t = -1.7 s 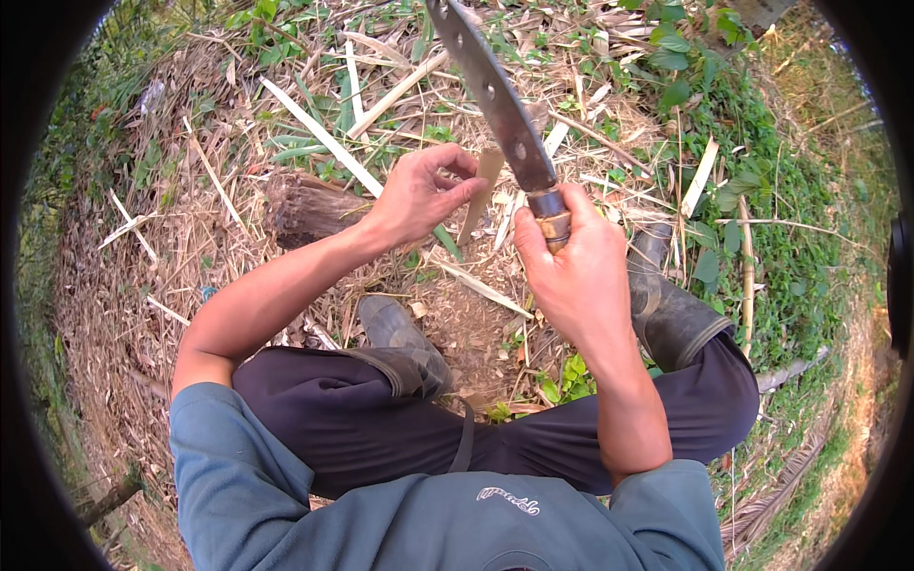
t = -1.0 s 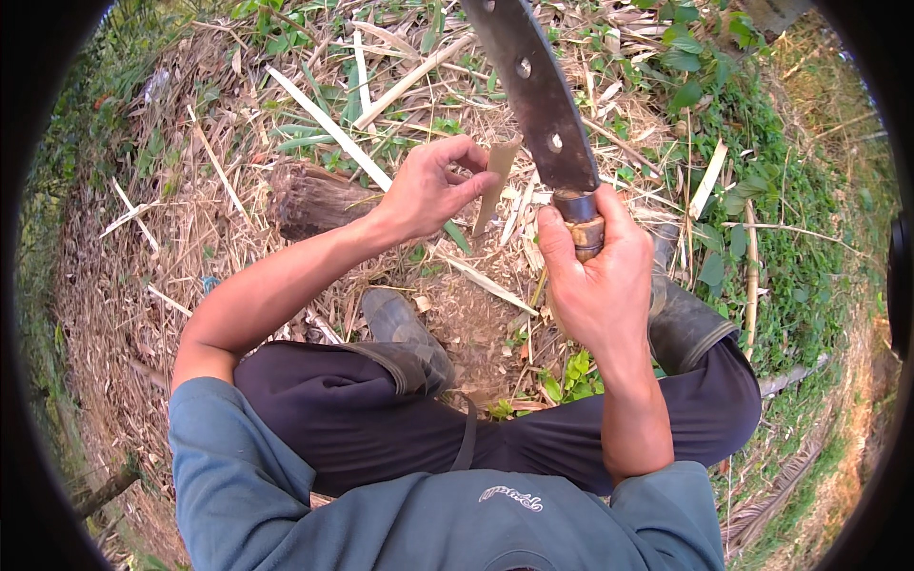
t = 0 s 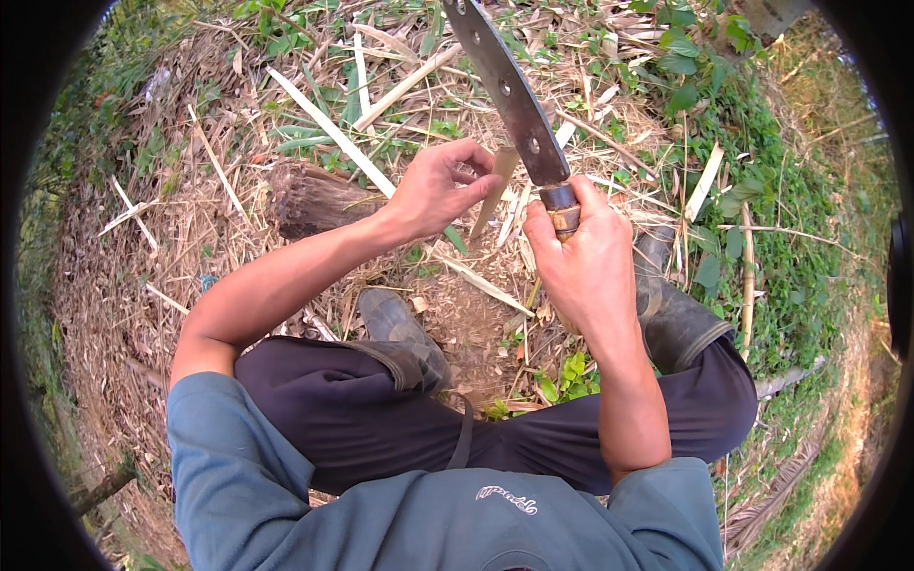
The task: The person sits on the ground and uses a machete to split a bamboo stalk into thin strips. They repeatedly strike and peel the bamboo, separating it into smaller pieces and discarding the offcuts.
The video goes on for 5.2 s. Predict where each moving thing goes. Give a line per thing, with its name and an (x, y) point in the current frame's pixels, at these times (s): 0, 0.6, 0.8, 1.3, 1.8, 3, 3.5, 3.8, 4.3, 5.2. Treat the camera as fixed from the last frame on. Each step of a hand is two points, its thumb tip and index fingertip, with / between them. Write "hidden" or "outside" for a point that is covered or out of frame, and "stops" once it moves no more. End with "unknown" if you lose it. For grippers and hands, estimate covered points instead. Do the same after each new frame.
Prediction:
machete with perforated blade: (538, 150) (546, 136) (559, 132) (549, 132) (547, 157) (488, 239) (498, 199) (479, 237) (486, 257) (480, 271)
wide bamboo strip: (494, 190) (494, 182) (499, 173) (501, 184) (506, 188) (476, 192) (477, 144) (439, 158) (458, 188) (450, 197)
thin bamboo strip: hidden hidden hidden hidden hidden (476, 160) (507, 124) (453, 141) (485, 182) (477, 197)
left hand: (497, 180)/(493, 171) (486, 186)/(483, 162) (483, 205)/(480, 178) (494, 193)/(486, 162) (508, 134)/(503, 109) (477, 128)/(471, 122) outside (397, 76)/(414, 41) (389, 73)/(400, 38) (359, 68)/(391, 23)
right hand: (539, 211)/(555, 208) (550, 184)/(570, 191) (550, 185)/(559, 194) (564, 181)/(571, 189) (540, 206)/(553, 208) (496, 274)/(504, 264) (513, 254)/(520, 247) (487, 274)/(496, 267) (490, 291)/(500, 284) (480, 290)/(492, 285)

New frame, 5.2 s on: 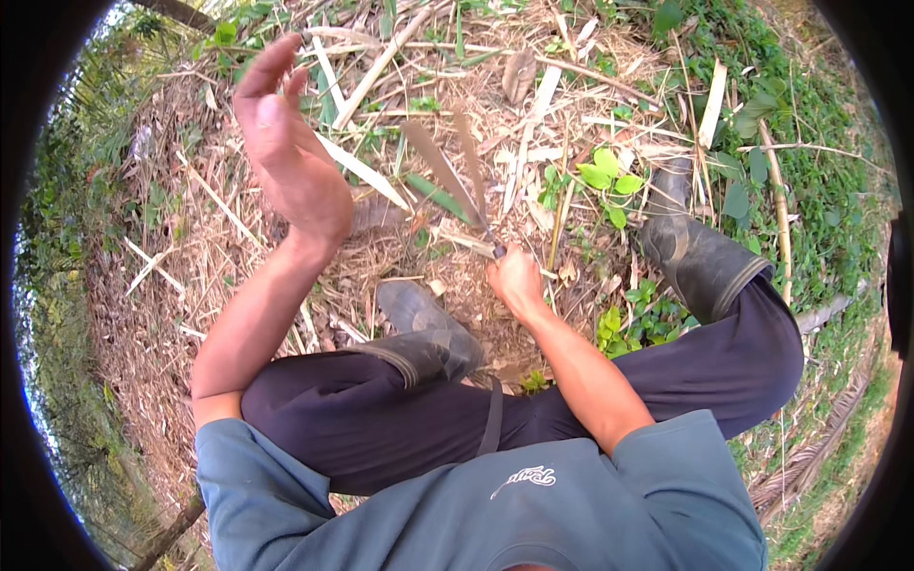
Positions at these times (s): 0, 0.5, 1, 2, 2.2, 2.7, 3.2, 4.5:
wide bamboo strip: (443, 171) (448, 167) (446, 185) (422, 173) (426, 182) stops
thin bamboo strip: (471, 164) (479, 152) (472, 174) (455, 161) (459, 161) (457, 154) (442, 152) (574, 168)
left hand: (250, 102)/(277, 39) (250, 113)/(247, 45) (253, 117)/(251, 50) (387, 101)/(366, 135) (381, 107)/(363, 139) (374, 110)/(358, 145) (343, 117)/(338, 154) (324, 99)/(353, 137)

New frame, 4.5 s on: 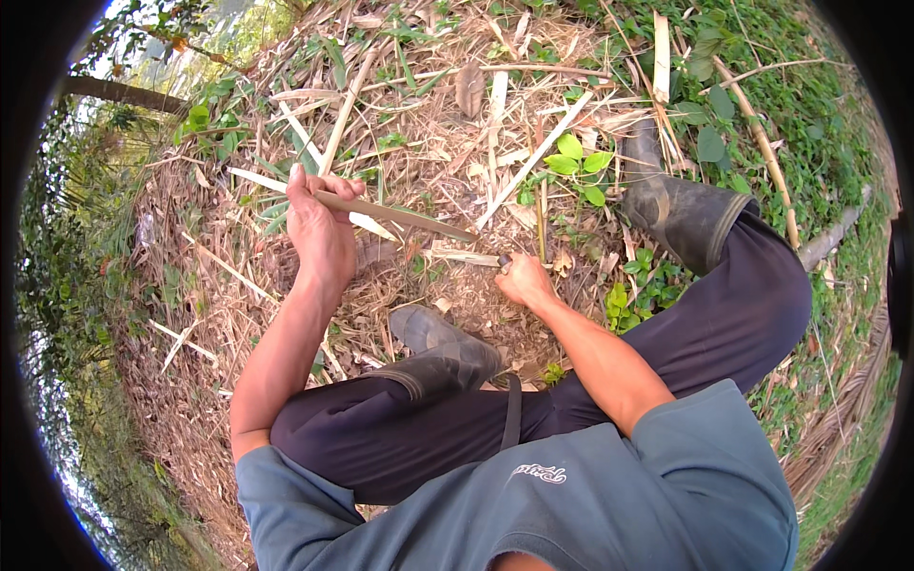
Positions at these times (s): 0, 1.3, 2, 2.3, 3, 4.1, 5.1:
machete with perforated blade: (500, 257) (501, 262) (517, 240) (517, 270) (493, 206) (302, 248) (277, 256)
wide bamboo strip: (393, 216) (369, 206) (362, 203) (362, 204) (361, 205) (169, 324) (149, 319)
thin bamboo strip: (536, 158) (536, 158) (536, 158) (536, 158) (395, 93) (319, 137) (319, 137)
left hand: (290, 167)/(322, 193) (277, 150)/(286, 200) (253, 152)/(265, 199) unknown
right hand: (503, 278)/(510, 271) (497, 279)/(505, 276) (499, 270)/(500, 278) (499, 303)/(499, 311) (487, 252)/(492, 258) (342, 287)/(350, 273) (310, 273)/(316, 258)

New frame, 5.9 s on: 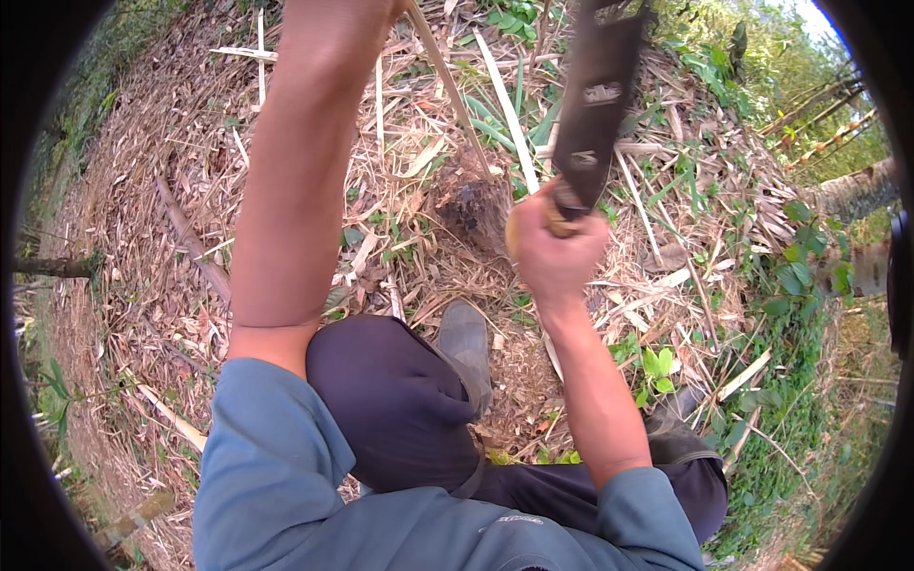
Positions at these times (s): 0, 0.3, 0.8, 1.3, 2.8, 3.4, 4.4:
machete with perforated blade: (586, 150) (506, 165) (496, 179) (561, 145) (502, 188) (488, 182) (505, 172)
wide bamboo strip: (444, 79) (463, 67) (465, 80) (398, 88) (362, 118) (351, 126) (400, 201)
right hand: (515, 207)/(520, 206) (506, 223)/(512, 221) (500, 223)/(510, 218) (517, 211)/(524, 210) (500, 250)/(505, 245) (487, 233)/(492, 229) (508, 234)/(534, 216)

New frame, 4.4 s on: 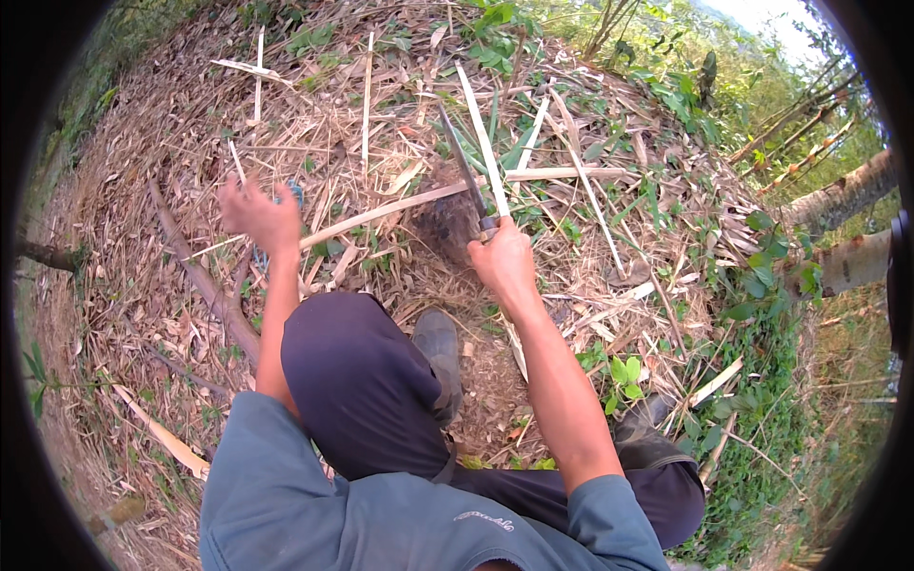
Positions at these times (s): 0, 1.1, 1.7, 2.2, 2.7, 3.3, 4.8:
machete with perforated blade: (473, 188) (455, 92) (473, 181) (544, 240) (564, 294) (543, 306) (543, 306)
wide bamboo strip: (378, 213) (365, 247) (374, 245) (394, 189) (452, 169) (541, 321) (635, 360)
left hand: (282, 182)/(257, 178) (408, 222)/(394, 227) (409, 231)/(392, 227) (389, 150)/(402, 157) (466, 92)/(473, 97) (570, 282)/(563, 284) (614, 365)/(605, 364)
right hand: (474, 244)/(498, 229) (473, 168)/(483, 156) (489, 224)/(504, 225) (537, 295)/(539, 296) (551, 304)/(559, 308) (549, 340)/(559, 345) (625, 374)/(627, 370)

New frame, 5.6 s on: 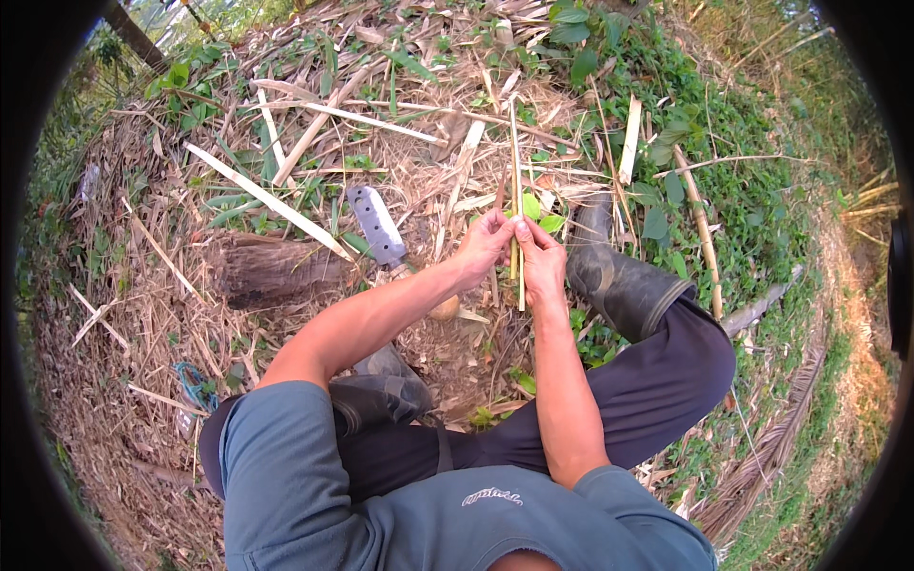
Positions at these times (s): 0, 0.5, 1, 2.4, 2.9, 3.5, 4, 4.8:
machete with perforated blade: (388, 246) (388, 246) (388, 246) (441, 123) (171, 217) (161, 388) (194, 374) (202, 336)
wide bamboo strip: (517, 203) (520, 193) (320, 157) (118, 288) (121, 382) (130, 413) (157, 409) (143, 394)
left hand: (516, 216)/(509, 228) (507, 245)/(497, 254) (256, 69)/(274, 63) unknown
right hand: (520, 222)/(518, 216) (520, 228)/(510, 225) (361, 208)/(354, 207) (336, 44)/(368, 53) (234, 243)/(235, 215) (217, 362)/(187, 340) (240, 368)/(229, 342) (253, 325)/(247, 300)

